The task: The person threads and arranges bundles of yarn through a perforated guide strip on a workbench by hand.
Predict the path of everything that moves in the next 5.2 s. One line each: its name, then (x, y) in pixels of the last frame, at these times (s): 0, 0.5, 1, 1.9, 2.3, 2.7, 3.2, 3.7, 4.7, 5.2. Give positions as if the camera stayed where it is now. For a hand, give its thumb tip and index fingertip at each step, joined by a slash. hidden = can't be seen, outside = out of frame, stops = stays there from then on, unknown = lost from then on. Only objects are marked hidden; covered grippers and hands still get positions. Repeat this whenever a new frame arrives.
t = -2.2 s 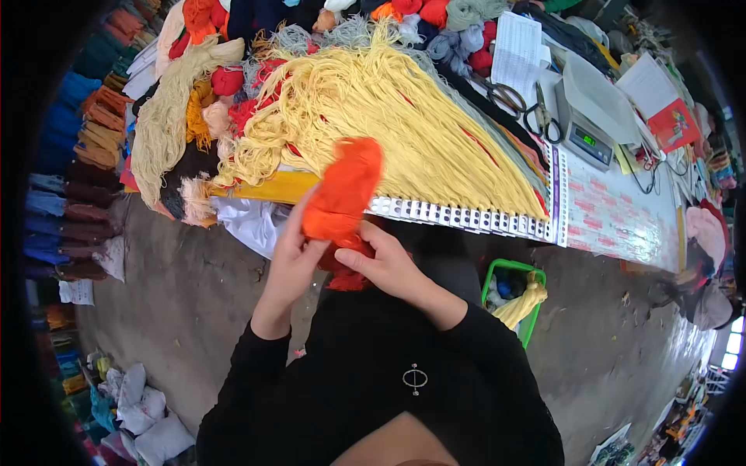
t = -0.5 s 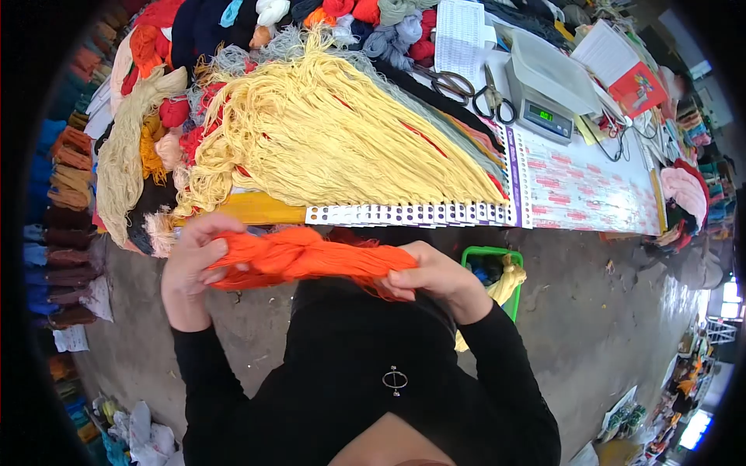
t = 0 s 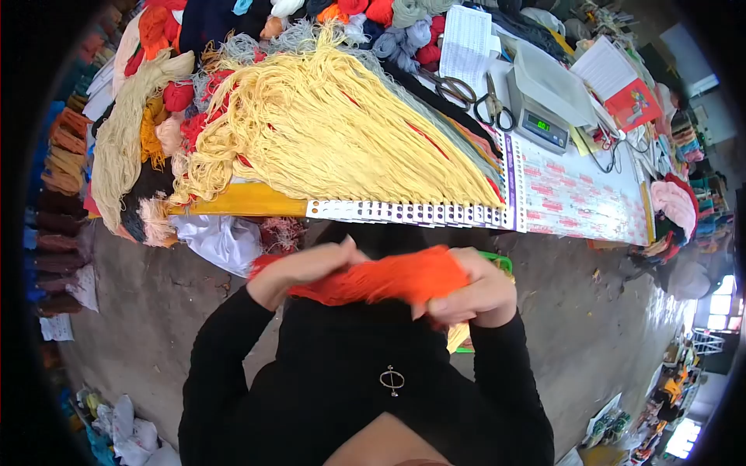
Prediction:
orange yarn skein: (379, 280) (212, 268) (117, 247) (303, 245) (308, 240) (315, 236) (295, 225) (295, 229) (218, 255) (275, 231)
thin bundle of orange yarn strands: hidden hidden hidden hidden hidden hidden (329, 231) (334, 232) (440, 247) (326, 254)
left hand: (353, 237)/(369, 271) (88, 291)/(120, 210) (46, 239)/(63, 212) (305, 219)/(342, 219) (306, 209)/(345, 213) (313, 206)/(348, 208) (304, 202)/(333, 202) (303, 204)/(331, 204) (139, 246)/(148, 222) (288, 200)/(304, 204)
right hand: (434, 306)/(421, 305) (380, 239)/(372, 227) (384, 231)/(377, 229) (330, 242)/(329, 248) (344, 236)/(339, 240) (349, 236)/(346, 240) (350, 241)/(349, 246) (358, 234)/(356, 242) (598, 237)/(593, 240) (321, 203)/(321, 207)

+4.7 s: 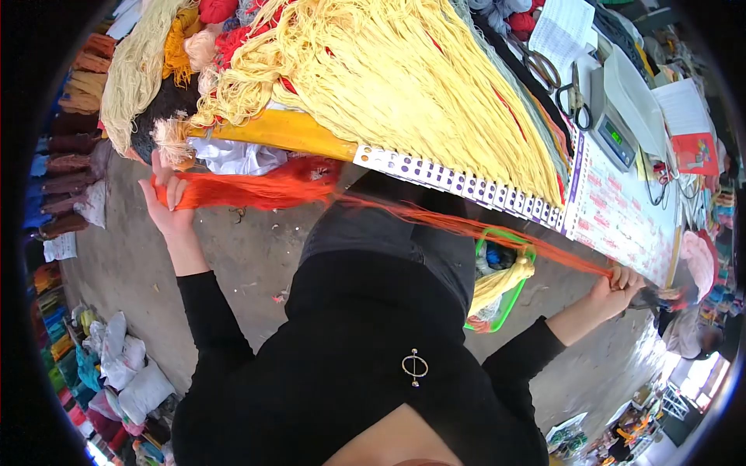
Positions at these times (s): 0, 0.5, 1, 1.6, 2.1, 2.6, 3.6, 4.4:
orange yarn skein: (239, 190) (314, 176) (329, 144) (304, 158) (306, 149) (245, 154) (331, 170) (322, 161)
thin bundle of orange yarn strands: (490, 231) (378, 218) (378, 217) (373, 214) (341, 135) (273, 118) stops
left hand: (145, 176)/(159, 148) (338, 143)/(355, 150) (363, 150)/(363, 156) (318, 124)/(326, 135) (307, 116)/(310, 127) (269, 125)/(293, 124) (347, 138)/(377, 136) (350, 137)/(369, 148)
right hand: (641, 278)/(636, 280) (376, 152)/(375, 157) (370, 149)/(377, 151) (373, 151)/(382, 145) (376, 151)/(376, 149) (366, 172)/(367, 167) (408, 185)/(397, 199) (409, 190)/(401, 205)

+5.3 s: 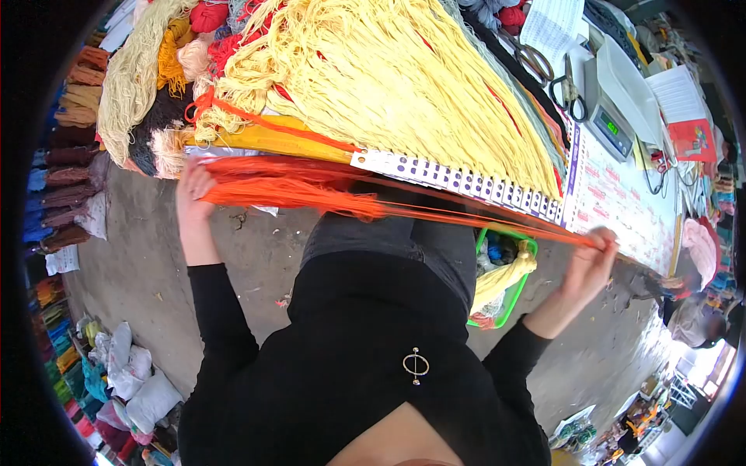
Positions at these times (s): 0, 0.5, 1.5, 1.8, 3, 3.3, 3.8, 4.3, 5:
orange yarn skein: (262, 184) (294, 184) (339, 145) (339, 145) (264, 145) (281, 132) (244, 137) (307, 147) (331, 182)
thin bundle of orange yarn strands: (484, 221) (394, 226) (383, 217) (384, 220) (329, 121) (335, 116) (302, 112) (348, 132) (275, 106)
left hand: (184, 163)/(191, 160) (327, 152)/(351, 151) (371, 154)/(372, 159) (368, 152)/(368, 160) (254, 103)/(284, 81) (291, 103)/(310, 73) (216, 85)/(239, 76) (310, 117)/(312, 128) (362, 164)/(388, 172)
right hand: (616, 245)/(614, 237) (400, 168)/(400, 156) (383, 159)/(389, 158) (379, 156)/(385, 158) (382, 158)/(390, 155) (383, 158)/(389, 153) (383, 159)/(389, 153) (389, 156)/(388, 155) (357, 193)/(356, 194)

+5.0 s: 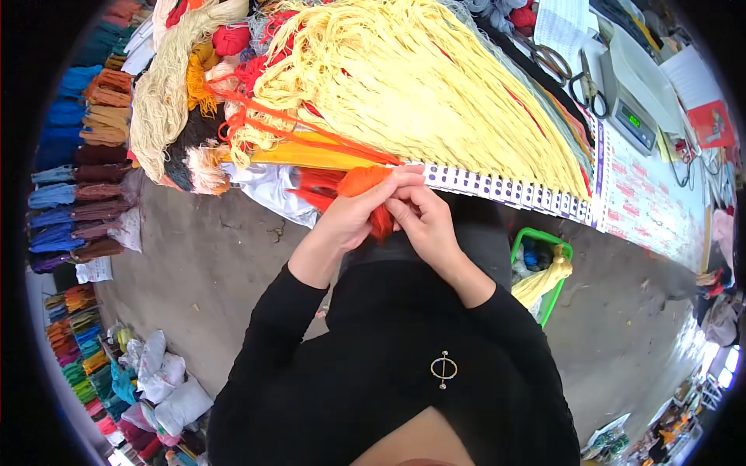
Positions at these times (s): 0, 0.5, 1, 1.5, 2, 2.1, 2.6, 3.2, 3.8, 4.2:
orange yarn skein: (365, 192) (386, 190) (373, 181) (375, 184) (369, 180) (359, 200) (240, 206) (380, 191) (386, 155) (336, 169)
white perforated guide strip: (490, 185) (490, 185) (490, 185) (490, 185) (490, 185) (490, 185) (490, 185) (502, 188) (505, 190) (495, 186)
thin bundle of orange yarn strands: hidden hidden (423, 193) (423, 196) (417, 198) (438, 203) (526, 259) (423, 233) (423, 233) (371, 139)
left hand: (392, 174)/(418, 180) (387, 155)/(414, 156) (387, 153)/(413, 152) (387, 152)/(415, 154) (387, 156)/(411, 173) (363, 168)/(368, 197) (170, 196)/(178, 193) (402, 164)/(414, 169) (415, 165)/(413, 171) (319, 117)/(338, 113)
right hand: (390, 202)/(389, 203) (434, 193)/(427, 201) (443, 195)/(437, 204) (443, 196)/(435, 204) (425, 216)/(427, 213) (476, 207)/(480, 202) (696, 291)/(687, 295) (430, 169)/(430, 171) (427, 163)/(430, 166) (428, 167)/(438, 163)

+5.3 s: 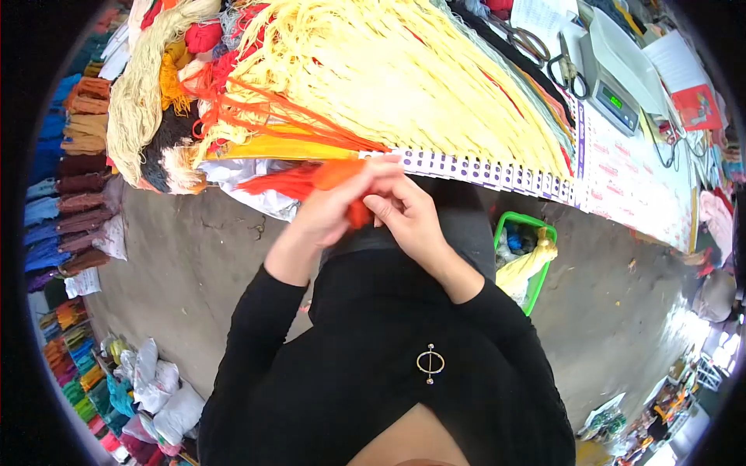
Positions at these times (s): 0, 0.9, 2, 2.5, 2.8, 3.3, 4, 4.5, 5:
orange yarn skein: (338, 186) (368, 176) (346, 187) (227, 198) (282, 188) (371, 145) (380, 150) (236, 151) (317, 133)
white perforated guide strip: (471, 168) (471, 168) (471, 168) (471, 168) (471, 168) (487, 172) (491, 172) (478, 169) (476, 169)
thin bundle of orange yarn strands: hidden (419, 177) (420, 182) (510, 223) (526, 228) (390, 217) (411, 139) (311, 108) (289, 97)
left hand: (367, 165)/(396, 167) (377, 145)/(404, 146) (356, 153)/(376, 191) (141, 190)/(146, 171) (345, 143)/(372, 141) (405, 151)/(407, 154) (411, 164)/(406, 176) (210, 75)/(215, 77) (346, 130)/(350, 120)
right hand: (371, 199)/(370, 194) (428, 186)/(419, 197) (442, 199)/(446, 194) (677, 278)/(672, 277) (454, 167)/(457, 156) (418, 153)/(421, 155) (419, 151)/(421, 148) (413, 157)/(421, 152) (389, 163)/(413, 152)

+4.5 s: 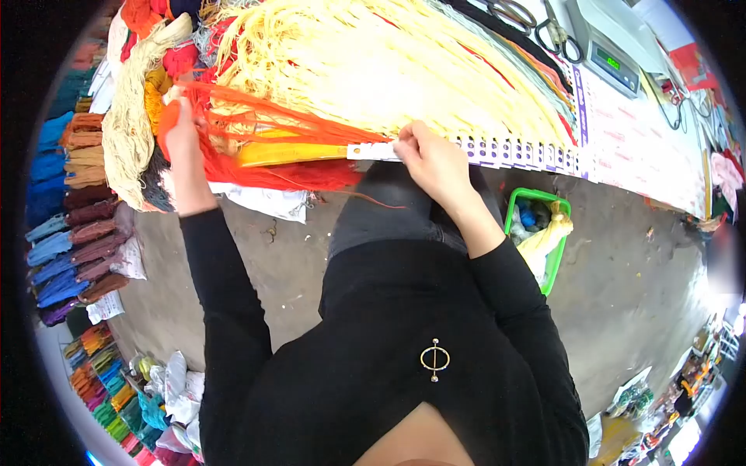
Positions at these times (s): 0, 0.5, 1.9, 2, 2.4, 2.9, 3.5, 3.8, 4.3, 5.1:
orange yarn skein: (227, 163) (300, 134) (366, 181) (366, 182) (360, 181) (362, 181) (352, 173) (352, 173) (348, 173) (243, 202)
thin bundle of orange yarn strands: (286, 112) (259, 105) (290, 110) stops
left hand: (189, 97)/(195, 97) (329, 127)/(331, 116) (363, 143)/(404, 145) (363, 145)/(401, 147) (361, 149)/(394, 147) (366, 151)/(392, 150) (374, 147)/(397, 151) (374, 151)/(399, 158) (368, 149)/(396, 168) (249, 153)/(276, 132)
right hand: (400, 144)/(408, 138) (376, 154)/(399, 139) (410, 184)/(404, 193) (413, 182)/(405, 193) (417, 183)/(409, 193) (410, 186)/(403, 194) (419, 185)/(411, 196) (424, 184)/(417, 200) (410, 204)/(409, 208) (587, 162)/(596, 147)

